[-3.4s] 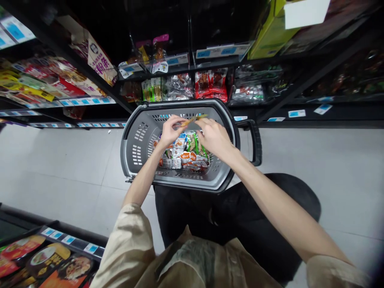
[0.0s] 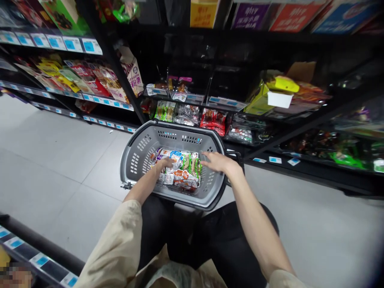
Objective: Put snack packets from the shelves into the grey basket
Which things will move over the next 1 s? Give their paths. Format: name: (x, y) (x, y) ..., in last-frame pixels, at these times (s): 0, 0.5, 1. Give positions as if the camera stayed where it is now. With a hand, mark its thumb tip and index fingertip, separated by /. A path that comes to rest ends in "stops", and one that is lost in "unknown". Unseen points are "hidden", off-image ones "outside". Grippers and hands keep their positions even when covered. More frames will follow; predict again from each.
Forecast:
white and blue snack packet: (175, 160) (176, 161) (194, 143)
right hand: (200, 163)/(201, 156) (202, 161)/(202, 155) (202, 148)/(202, 132)

